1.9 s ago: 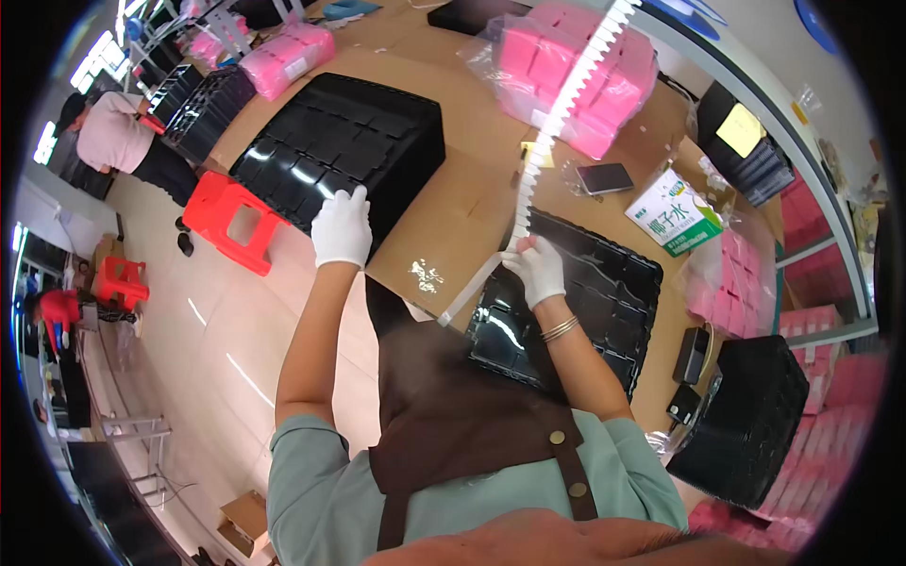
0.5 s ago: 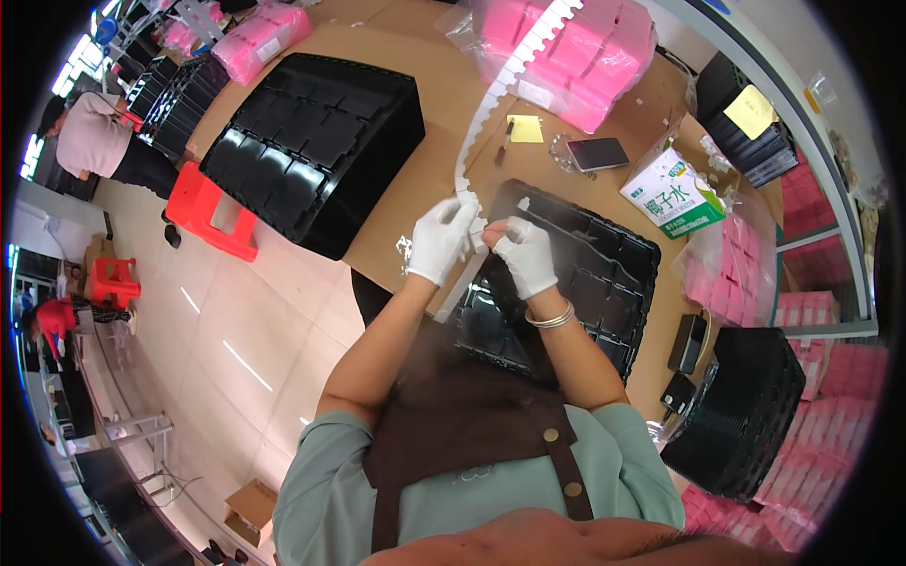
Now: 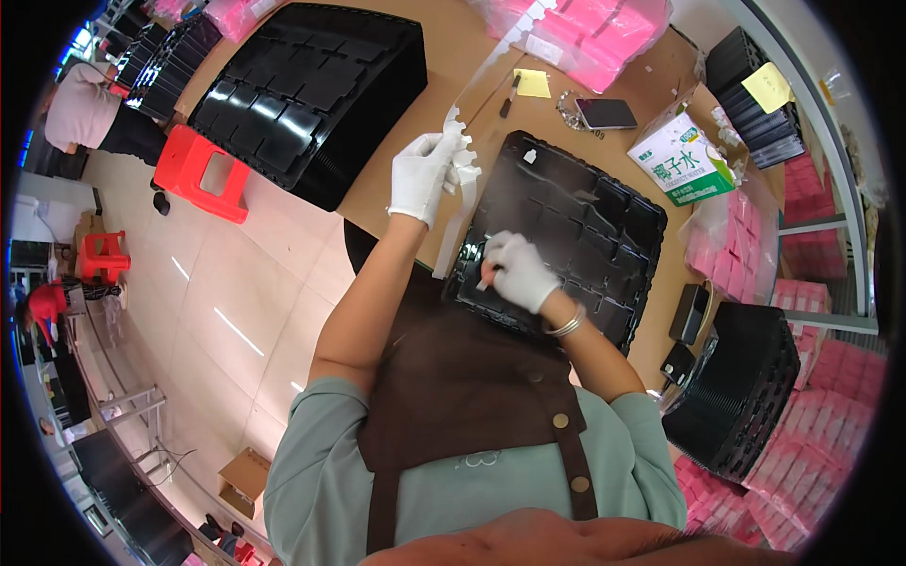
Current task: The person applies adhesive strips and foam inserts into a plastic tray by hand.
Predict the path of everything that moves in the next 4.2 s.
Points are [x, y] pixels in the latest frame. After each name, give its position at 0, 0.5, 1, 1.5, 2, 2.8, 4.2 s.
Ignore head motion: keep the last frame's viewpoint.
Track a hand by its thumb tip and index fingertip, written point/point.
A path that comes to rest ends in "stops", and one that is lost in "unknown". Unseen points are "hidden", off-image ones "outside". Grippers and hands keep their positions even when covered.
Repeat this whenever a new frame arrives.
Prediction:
white toothed adhesive strip: [464, 102] [487, 109] [498, 89] [518, 84] [516, 95] [497, 100] [482, 93]
left hand: [457, 132]/[463, 146] [478, 160]/[482, 170] [515, 149]/[513, 163] [531, 156]/[529, 167] [535, 166]/[533, 177] [518, 153]/[520, 159] [487, 146]/[492, 152]
right hand: [495, 275]/[492, 275] [498, 204]/[500, 194] [605, 200]/[607, 202] [649, 217]/[665, 206] [533, 200]/[538, 196] [611, 337]/[613, 334] [652, 220]/[649, 217]

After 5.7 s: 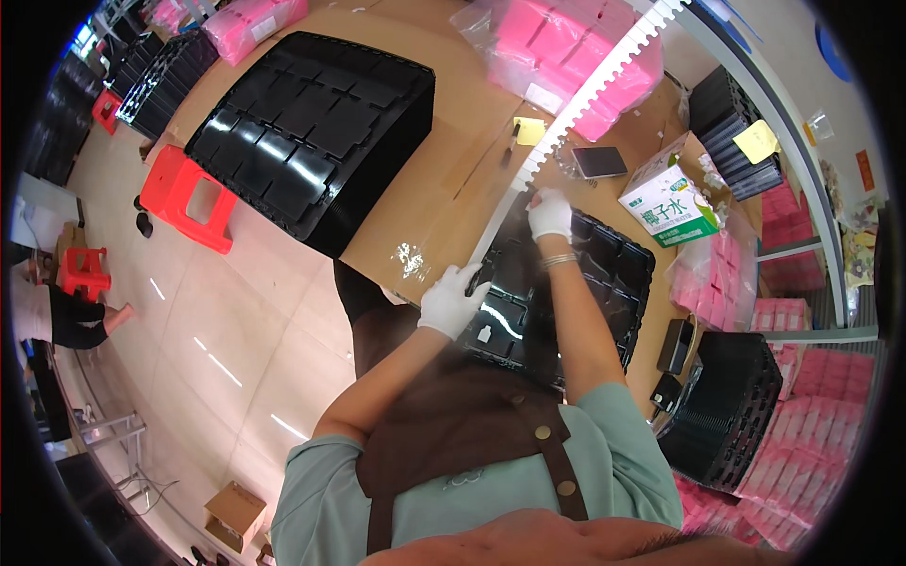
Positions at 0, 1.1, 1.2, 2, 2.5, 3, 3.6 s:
right hand: [536, 204]/[537, 202] [539, 203]/[539, 204] [534, 200]/[535, 201] [543, 214]/[542, 213] [535, 201]/[535, 202] [533, 205]/[536, 205] [538, 258]/[537, 260]

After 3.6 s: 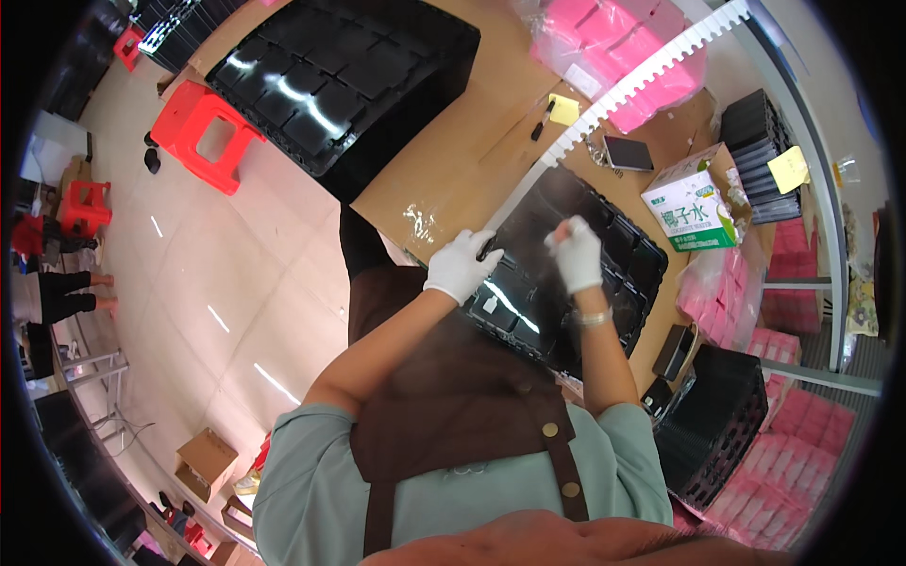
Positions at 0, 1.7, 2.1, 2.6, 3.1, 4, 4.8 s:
pink foam insert: hidden hidden hidden hidden [727, 286] [695, 261] [586, 248]
left hand: [500, 254]/[489, 236] [499, 254]/[488, 235] [499, 254]/[489, 235] [494, 254]/[482, 234] [504, 267]/[507, 249] [626, 254]/[627, 278] [509, 242]/[500, 227]
right hand: [557, 237]/[555, 239] [503, 305]/[498, 300] [494, 299]/[495, 299] [589, 254]/[586, 257] [746, 225]/[743, 226] [655, 290]/[649, 282] [620, 294]/[627, 294]

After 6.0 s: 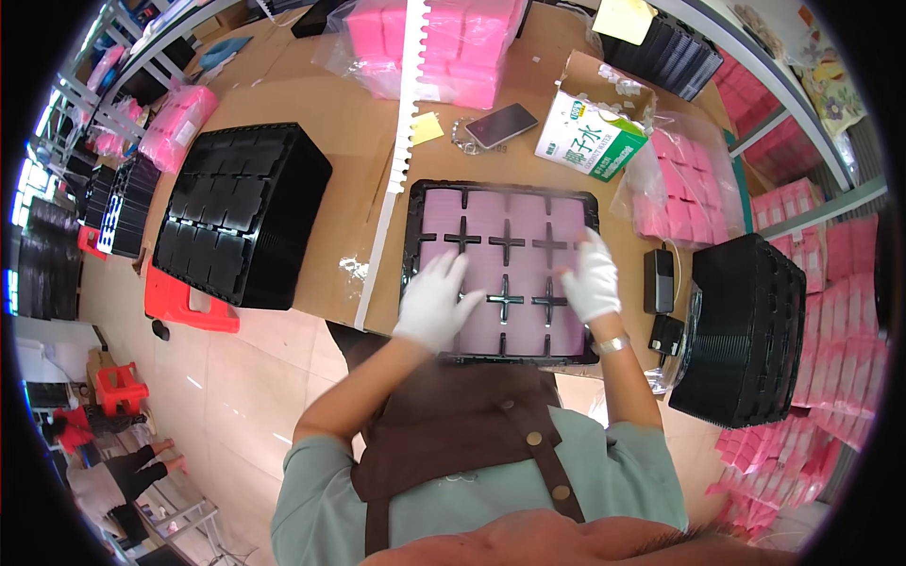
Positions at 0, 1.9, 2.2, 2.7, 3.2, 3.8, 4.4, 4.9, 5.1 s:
pink foam insert: [501, 272] [389, 500] stops
left hand: [480, 290]/[463, 255] [379, 364]/[379, 361] [381, 362]/[380, 361] [380, 362]/[380, 361] [383, 358]/[382, 355] [384, 356]/[383, 354] unknown
right hand: [562, 268]/[583, 241] [352, 360]/[354, 358] [354, 352]/[356, 351] [355, 353]/[359, 350] [358, 349]/[362, 344] [359, 344]/[362, 344] [356, 347]/[361, 346] stops

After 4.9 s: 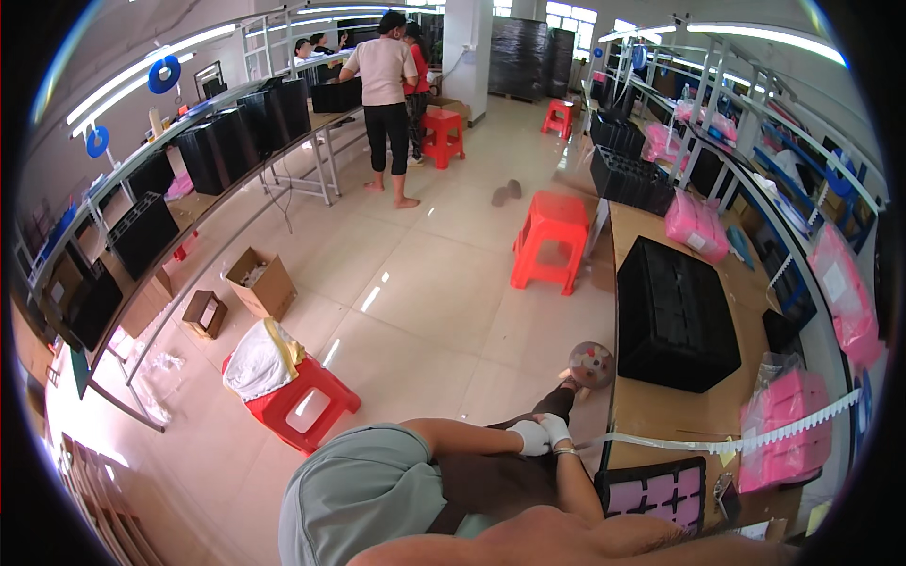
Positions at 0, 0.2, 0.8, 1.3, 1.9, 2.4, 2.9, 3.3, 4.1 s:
pink foam insert: [655, 497] [655, 497] [655, 497] [655, 497] [655, 497] [655, 497] [655, 497] [655, 497] [705, 519]
left hand: [548, 449]/[543, 446] [549, 449]/[545, 446] [550, 401]/[550, 403] [510, 338]/[539, 338] [619, 460]/[610, 476] [598, 496]/[588, 502] [575, 488]/[571, 494] [623, 459]/[625, 462] [623, 502]/[641, 501]
right hand: [537, 417]/[533, 418] [540, 416]/[535, 417] [554, 406]/[547, 408] [488, 416]/[488, 432] [663, 444]/[655, 418] [669, 451]/[663, 425] [667, 427]/[663, 407] [613, 564]/[612, 557] outside

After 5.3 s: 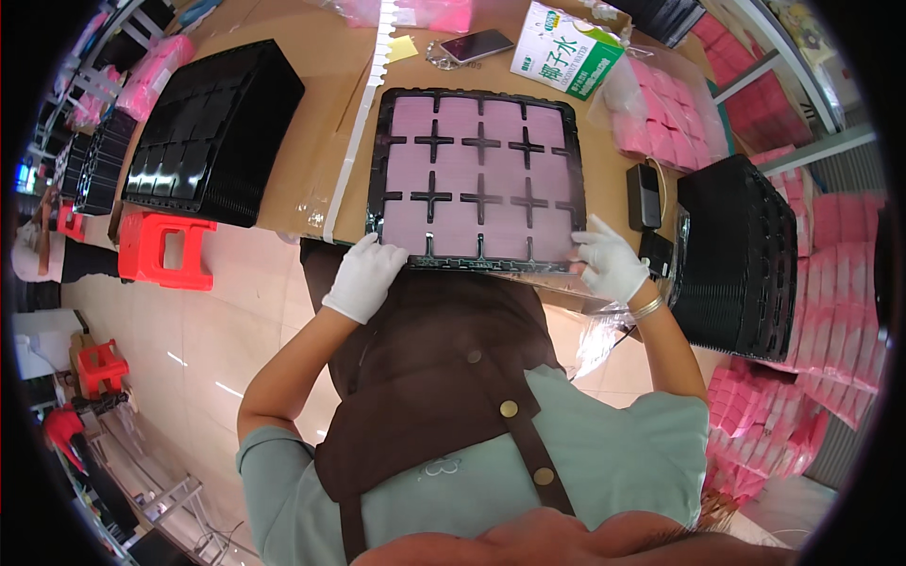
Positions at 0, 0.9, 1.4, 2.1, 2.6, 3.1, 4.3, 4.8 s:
white toothed adhesive strip: [371, 88] [371, 88] [371, 88] [371, 88] [400, 1] outside [294, 19] [279, 79]
black plastic tray: [478, 180] [477, 181] [177, 62] [184, 120] stops
pink foam insert: [478, 180] [477, 182] [174, 59] hidden hidden hidden hidden hidden
left hand: [391, 267]/[401, 249] [388, 232]/[366, 227] [121, 263]/[121, 248] [221, 168]/[217, 160] [395, 58]/[402, 66] [235, 180]/[245, 185] [208, 170]/[225, 159] [304, 169]/[317, 169]
right hand: [577, 270]/[574, 253] [588, 230]/[594, 233] [567, 216]/[569, 204] [450, 258]/[448, 254] [481, 23]/[475, 15] unknown

